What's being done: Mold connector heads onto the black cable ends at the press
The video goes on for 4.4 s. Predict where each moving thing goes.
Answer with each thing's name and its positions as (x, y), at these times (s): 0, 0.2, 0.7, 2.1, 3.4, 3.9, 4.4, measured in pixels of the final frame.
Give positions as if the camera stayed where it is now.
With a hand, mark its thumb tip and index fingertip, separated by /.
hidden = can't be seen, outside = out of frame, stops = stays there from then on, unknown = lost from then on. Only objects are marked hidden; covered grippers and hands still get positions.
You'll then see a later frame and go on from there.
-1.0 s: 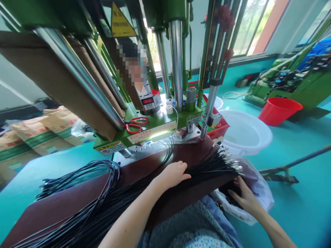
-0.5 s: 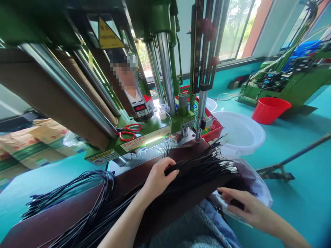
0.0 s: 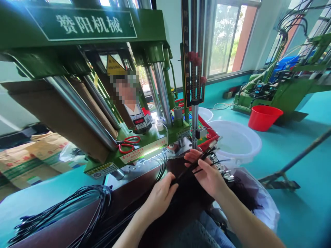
bunch of black cables with metal plugs: (189, 170) (192, 170) (198, 160) (197, 158) (211, 160) (207, 160) (206, 160)
left hand: (175, 184)/(176, 183) (186, 183)/(187, 184) (194, 165)/(194, 172) (193, 166)/(195, 170) (193, 156)/(195, 164) (202, 162)/(203, 171) (201, 165)/(205, 160)
right hand: (198, 161)/(193, 152) (197, 153)/(191, 152) (204, 156)/(201, 149) (209, 146)/(203, 144) (217, 153)/(211, 151) (210, 156)/(209, 155) (214, 146)/(215, 148)

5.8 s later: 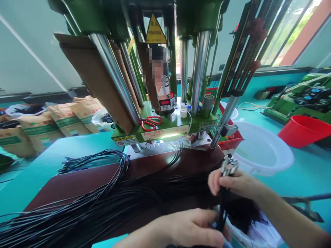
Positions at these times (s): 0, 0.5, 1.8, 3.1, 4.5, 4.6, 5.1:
bunch of black cables with metal plugs: (223, 200) (200, 206) (195, 201) (199, 202) (189, 213) (190, 214) (193, 210)
long metal connector fixture bar: (197, 148) (197, 148) (201, 173) (202, 167) (201, 167) (199, 168) (194, 174)
left hand: (224, 230)/(232, 228) (202, 185)/(209, 196) (204, 186)/(203, 184) (206, 185)/(205, 188) (180, 170)/(181, 181) (180, 171)/(180, 181) (193, 179)/(190, 185)
right hand: (220, 184)/(218, 195) (192, 170)/(182, 167) (211, 182)/(205, 173) (213, 183)/(207, 173) (214, 184)/(208, 174) (212, 185)/(206, 175) (210, 188)/(202, 179)

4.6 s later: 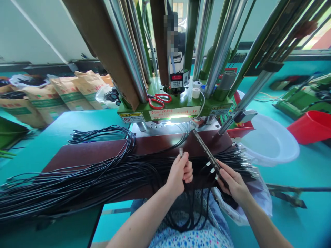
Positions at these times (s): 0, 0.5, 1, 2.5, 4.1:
long metal connector fixture bar: (207, 152) (202, 157) (200, 162) (205, 158) (206, 160)
left hand: (189, 152)/(187, 162) (201, 161)/(197, 166) (197, 164)/(195, 169) (197, 157)/(195, 166) (192, 154)/(189, 162)
right hand: (219, 168)/(212, 159) (216, 171)/(207, 163) (212, 177)/(205, 164) (219, 172)/(211, 163) (219, 170)/(211, 163)

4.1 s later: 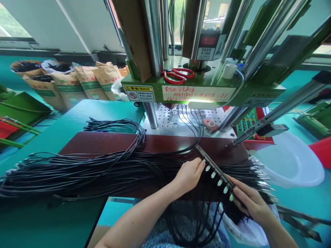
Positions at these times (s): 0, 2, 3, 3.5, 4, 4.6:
bunch of black cables with metal plugs: (207, 203) (205, 176) stops
bunch of black cables with molded heads: (195, 132) (195, 132) (198, 132) (199, 131) (199, 153) hidden
long metal connector fixture bar: (217, 170) (219, 160) stops
left hand: (204, 163)/(200, 171) (196, 145)/(194, 142) (203, 124)/(203, 121) (201, 119)/(206, 116) (211, 153)/(212, 162) unknown
right hand: (233, 186)/(223, 175) (214, 131)/(211, 127) unknown

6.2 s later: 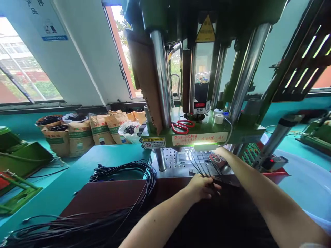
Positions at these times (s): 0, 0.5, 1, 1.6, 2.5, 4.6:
bunch of black cables with metal plugs: (206, 175) (203, 175) (204, 173) (203, 172) (201, 169) (203, 171)
left hand: (215, 179)/(214, 177) (198, 161)/(200, 162) (191, 155)/(188, 154) unknown

